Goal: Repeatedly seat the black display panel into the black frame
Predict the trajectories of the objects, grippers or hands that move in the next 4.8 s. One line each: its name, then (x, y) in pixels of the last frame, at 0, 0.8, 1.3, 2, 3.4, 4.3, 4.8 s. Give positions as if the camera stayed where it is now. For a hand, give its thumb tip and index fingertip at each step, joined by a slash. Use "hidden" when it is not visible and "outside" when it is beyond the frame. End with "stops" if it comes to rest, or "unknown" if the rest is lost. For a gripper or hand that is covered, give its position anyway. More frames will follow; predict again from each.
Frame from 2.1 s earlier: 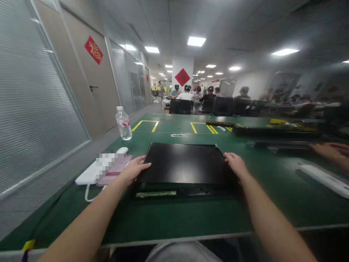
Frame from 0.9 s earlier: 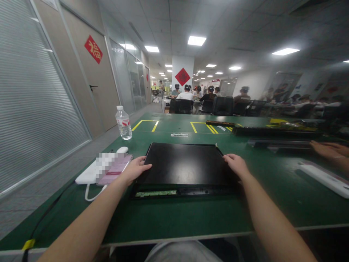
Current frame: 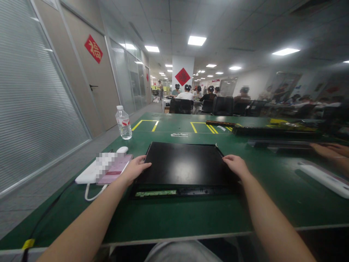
left hand: (152, 164)/(151, 157) (149, 163)/(148, 159) (150, 166)/(150, 164) (149, 167)/(149, 164) (152, 171)/(152, 161) (147, 187)/(157, 168) (144, 189)/(157, 167)
right hand: (224, 160)/(222, 160) (226, 161)/(222, 160) (225, 161)/(222, 160) (226, 161)/(222, 160) (225, 161)/(221, 160) (219, 166)/(213, 162) (218, 166)/(213, 162)

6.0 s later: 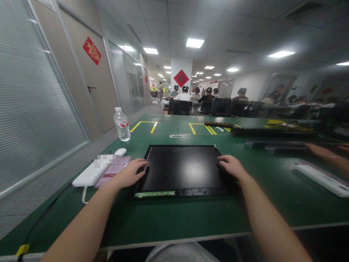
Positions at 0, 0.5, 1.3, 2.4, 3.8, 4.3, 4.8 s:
left hand: (146, 172)/(149, 165) (140, 171)/(151, 166) (139, 171)/(144, 172) (140, 170)/(146, 170) (141, 169)/(148, 160) (144, 163)/(144, 153) (148, 166)/(149, 158)

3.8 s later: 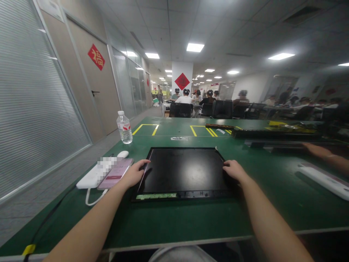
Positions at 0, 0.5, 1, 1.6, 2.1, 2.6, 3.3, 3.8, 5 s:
black display panel: (185, 169) (185, 166) (185, 168) (185, 165) (185, 166) (185, 165) (185, 164) (184, 160) (200, 149)
left hand: (143, 171)/(150, 163) (146, 165)/(146, 156) (150, 168)/(151, 161) (152, 167)/(149, 157) (153, 166)/(149, 155) (153, 165)/(151, 155) (153, 164)/(152, 152) (151, 161)/(149, 148) (148, 158)/(148, 154)
right hand: (225, 167)/(223, 164) (224, 167)/(223, 164) (225, 167)/(222, 164) (225, 167)/(222, 164) (225, 167)/(221, 164) (225, 167)/(222, 165) (224, 167)/(222, 164) (222, 161)/(222, 161) (242, 153)/(237, 150)

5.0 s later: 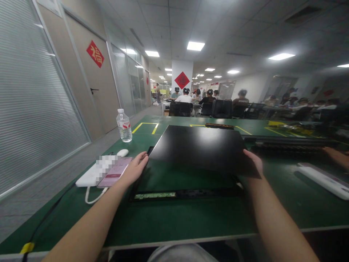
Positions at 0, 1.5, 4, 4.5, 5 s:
black display panel: (201, 148) (230, 151) (194, 155) (182, 157) (179, 158)
left hand: (148, 157)/(148, 152) (142, 173)/(151, 161) (146, 156)/(150, 154) (144, 157)/(146, 151) (144, 157)/(145, 151)
right hand: (242, 152)/(237, 149) (242, 161)/(248, 160) (234, 151)/(228, 151) (223, 161)/(218, 159) (224, 161)/(222, 158)

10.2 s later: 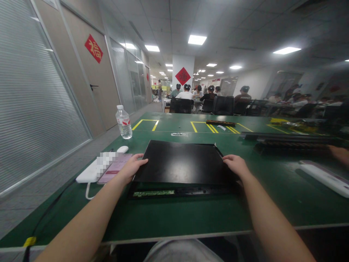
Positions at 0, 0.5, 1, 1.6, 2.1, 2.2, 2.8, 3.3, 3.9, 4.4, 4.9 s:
left hand: (151, 160)/(148, 155) (149, 162)/(151, 156) (149, 161)/(151, 156) (148, 161)/(151, 155) (149, 161)/(150, 154) (148, 161)/(149, 154) (151, 160)/(150, 153) (148, 161)/(149, 155) (149, 160)/(149, 154) (149, 162)/(148, 159) (150, 165)/(148, 164)

